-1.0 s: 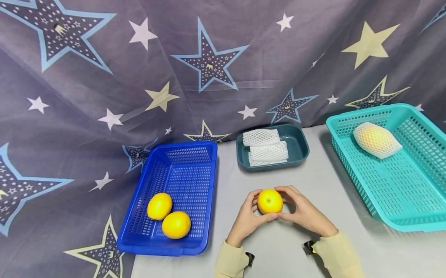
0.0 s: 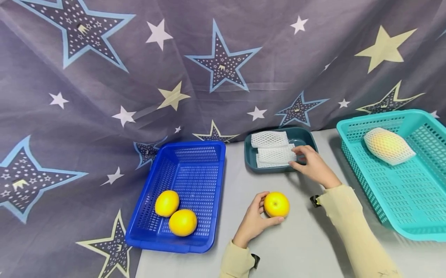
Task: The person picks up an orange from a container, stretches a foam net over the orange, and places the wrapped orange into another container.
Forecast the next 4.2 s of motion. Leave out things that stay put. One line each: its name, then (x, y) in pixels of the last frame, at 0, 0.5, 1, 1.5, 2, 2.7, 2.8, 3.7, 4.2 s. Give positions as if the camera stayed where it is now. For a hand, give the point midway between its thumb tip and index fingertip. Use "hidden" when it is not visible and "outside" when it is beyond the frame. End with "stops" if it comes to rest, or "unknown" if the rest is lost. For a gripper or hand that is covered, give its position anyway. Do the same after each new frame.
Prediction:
white foam net: (276, 154) (276, 154) (272, 157) (274, 155) (275, 153) (266, 174) (265, 177) (281, 188) (272, 190)
left hand: (270, 203) (270, 203) (270, 203) (270, 203) (270, 203) (261, 189) (260, 185) (265, 188) (252, 186)
right hand: (284, 156) (285, 150) (284, 151) (285, 151) (288, 149) (283, 169) (281, 171) (271, 189) (279, 193)

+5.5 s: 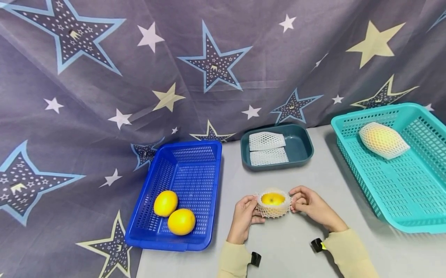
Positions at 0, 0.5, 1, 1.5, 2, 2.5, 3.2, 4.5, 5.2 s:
orange: (273, 202) (273, 202) (274, 201) (273, 200) (272, 197) (273, 193) (283, 190) (353, 179) (381, 169)
white foam net: (273, 205) (273, 204) (274, 203) (273, 202) (272, 198) (273, 192) (283, 189) (352, 177) (380, 168)
left hand: (253, 198) (252, 196) (258, 198) (263, 201) (262, 198) (262, 194) (272, 190) (334, 183) (368, 196)
right hand: (285, 199) (284, 198) (273, 199) (273, 200) (274, 198) (274, 192) (279, 188) (349, 175) (377, 165)

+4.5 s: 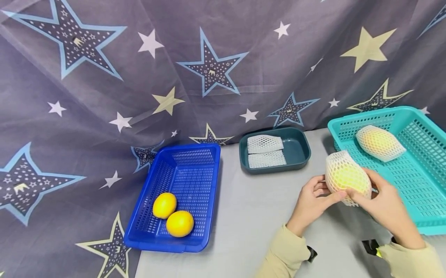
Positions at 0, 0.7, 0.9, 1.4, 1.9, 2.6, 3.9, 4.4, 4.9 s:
orange: (348, 180) (375, 170) (381, 163) (379, 143) (367, 143) (359, 150) stops
white foam net: (347, 178) (374, 169) (380, 161) (377, 141) (365, 141) (357, 148) stops
left hand: (330, 184) (364, 198) (362, 196) (361, 196) (362, 197) (363, 198) (328, 186) (308, 186) (287, 192)
right hand: (344, 176) (371, 166) (377, 159) (375, 143) (365, 140) (355, 149) (342, 153) (324, 167) (314, 179)

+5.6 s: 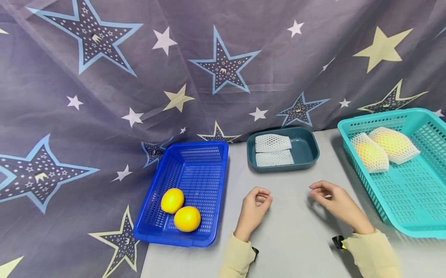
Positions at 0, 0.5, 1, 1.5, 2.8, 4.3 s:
orange: (187, 219) (187, 219) (187, 219) (187, 219) (189, 218) (197, 197)
left hand: (265, 194) (251, 183) (227, 176) (203, 184) (186, 210) (195, 196)
right hand: (303, 190) (274, 193) (247, 190) (227, 190) (215, 195) (215, 195)

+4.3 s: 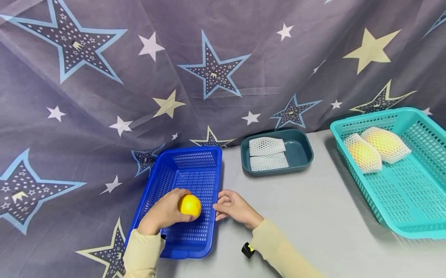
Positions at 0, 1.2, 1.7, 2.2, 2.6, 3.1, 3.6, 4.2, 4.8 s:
orange: (190, 207) (222, 201) (231, 192) (252, 195) (263, 197) (271, 198) (276, 199) (278, 199) (280, 198)
left hand: (189, 204) (221, 198) (225, 191) (247, 194) (257, 196) (264, 197) (269, 198) (271, 199) (273, 198)
right hand: (209, 202) (213, 193) (227, 188) (246, 190) (256, 194) (264, 197) (272, 199) (274, 200) (277, 191)

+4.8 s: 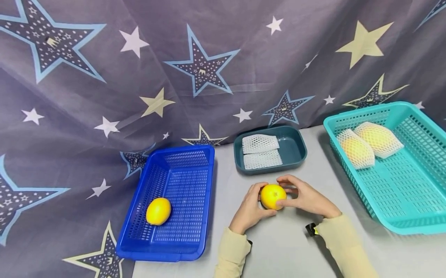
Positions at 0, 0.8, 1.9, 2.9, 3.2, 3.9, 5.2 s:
white foam net: (261, 144) (261, 144) (262, 142) (259, 166) (258, 174) (276, 198) (273, 199)
left hand: (266, 196) (266, 197) (266, 197) (256, 181) (254, 178) (258, 185) (253, 191)
right hand: (270, 190) (270, 155) (269, 153) (271, 168) (268, 177) (267, 189) (282, 192)

